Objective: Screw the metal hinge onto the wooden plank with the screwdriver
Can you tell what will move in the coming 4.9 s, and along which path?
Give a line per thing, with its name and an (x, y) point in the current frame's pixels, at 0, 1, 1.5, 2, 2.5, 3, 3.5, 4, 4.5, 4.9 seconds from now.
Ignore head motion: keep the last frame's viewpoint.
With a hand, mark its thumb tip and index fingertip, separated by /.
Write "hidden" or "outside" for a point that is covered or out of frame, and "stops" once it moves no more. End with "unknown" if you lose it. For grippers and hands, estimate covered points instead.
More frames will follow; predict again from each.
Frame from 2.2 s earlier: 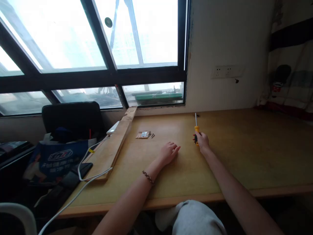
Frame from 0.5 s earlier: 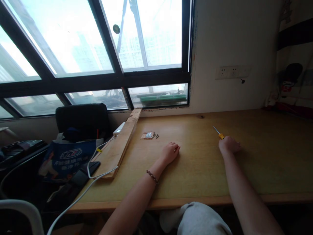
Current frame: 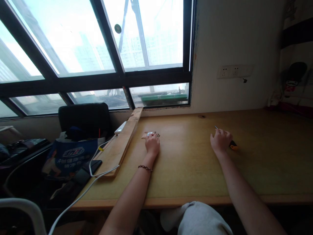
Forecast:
small dark screws: (159, 135) (161, 137) (162, 137) (164, 138) (182, 141) (183, 142) (187, 138) (213, 137) (213, 137) hidden
left hand: (158, 137)/(158, 135) (160, 139)/(161, 140) (162, 138)/(161, 139) (163, 139)/(162, 139) (183, 142)/(182, 144) (184, 143)/(184, 144) (184, 145)/(184, 145) (182, 145)/(182, 144) stops
right hand: (214, 134)/(216, 131) (203, 135)/(203, 132) (198, 137)/(198, 135) (191, 139)/(191, 139) (183, 143)/(183, 143) (185, 141)/(185, 140) (189, 138)/(188, 137) (213, 138)/(213, 138) (213, 137)/(214, 138) (215, 136)/(215, 137)

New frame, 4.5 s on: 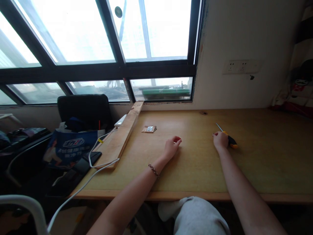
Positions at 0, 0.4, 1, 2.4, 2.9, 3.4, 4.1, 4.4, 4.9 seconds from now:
small dark screws: (156, 128) (156, 128) (156, 128) hidden hidden (157, 131) (159, 132) (160, 132) (184, 136)
left hand: (181, 140)/(182, 140) (181, 140)/(181, 141) (180, 140)/(181, 140) (162, 131)/(163, 127) (164, 131)/(166, 127) (157, 132)/(159, 129) (158, 131)/(156, 128) (160, 131)/(157, 130) (186, 137)/(185, 139)
right hand: (214, 135)/(214, 135) (216, 134)/(216, 135) (215, 134)/(216, 134) (203, 133)/(203, 131) (200, 133)/(200, 131) (201, 133)/(200, 132) (200, 133)/(199, 133) (200, 134)/(198, 134) (185, 140)/(183, 137)

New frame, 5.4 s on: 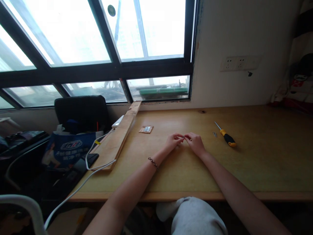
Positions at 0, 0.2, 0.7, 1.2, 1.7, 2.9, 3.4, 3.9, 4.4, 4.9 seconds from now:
small dark screws: (184, 137) (184, 137) (183, 136) (183, 135) (182, 136) (209, 133) (211, 133) (212, 133) (216, 135) (216, 135)
left hand: (185, 139)/(184, 138) (185, 140)/(184, 138) (184, 137)/(182, 136) (185, 138)/(182, 136) (183, 137)/(181, 136) (184, 139)/(184, 138) (184, 139)/(184, 138) (182, 138)/(182, 138) (161, 129)/(161, 127) (132, 137)/(118, 132)
right hand: (185, 138)/(183, 138) (185, 137)/(184, 137) (184, 136)/(183, 135) (184, 136)/(182, 134) (182, 138)/(181, 137) (211, 134)/(213, 134) (213, 133)/(214, 134) (215, 133)/(214, 133) (189, 137)/(188, 138) (186, 139)/(185, 140)

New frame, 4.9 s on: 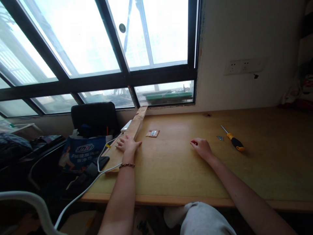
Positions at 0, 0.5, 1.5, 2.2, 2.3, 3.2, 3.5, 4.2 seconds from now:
long wooden plank: (129, 136) (131, 134) (193, 135) (188, 139) stops
left hand: (140, 141)/(126, 136) (138, 139)/(128, 133) (186, 144)/(178, 133) unknown
right hand: (192, 143)/(191, 144) (190, 142)/(189, 144) (197, 136)/(198, 131) (194, 133)/(191, 135) (193, 135)/(191, 136) (193, 139)/(192, 139) (193, 138)/(193, 137) (195, 137)/(195, 138)

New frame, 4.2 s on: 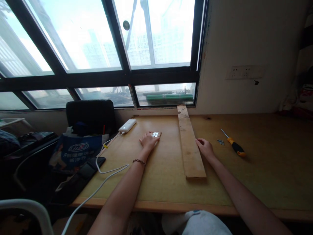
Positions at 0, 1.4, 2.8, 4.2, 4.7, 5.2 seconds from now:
metal hinge on small wood block: (155, 135) (189, 140) (176, 129) (177, 124) stops
left hand: (158, 137)/(152, 133) (191, 150)/(183, 139) (178, 133)/(178, 140) (178, 128)/(177, 131) (180, 129)/(180, 130) (180, 129)/(180, 131)
right hand: (196, 140)/(196, 141) (191, 141)/(196, 136) (187, 131)/(189, 131) (182, 125)/(183, 122) (181, 127)/(181, 125) (181, 127)/(180, 125)

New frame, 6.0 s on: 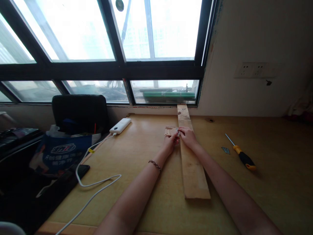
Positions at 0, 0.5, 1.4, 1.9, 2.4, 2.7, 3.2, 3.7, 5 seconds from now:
small dark screws: (228, 151) (228, 151) (228, 151) (228, 151) (228, 151) (228, 151) (228, 150) (201, 134) (180, 131)
right hand: (180, 132)/(177, 131) (181, 132)/(177, 130) (187, 130)/(183, 128) (232, 145)/(230, 145) (231, 149)/(230, 149) (230, 149)/(229, 149) (229, 149)/(229, 149) (201, 134)/(200, 133) (180, 127)/(180, 127)

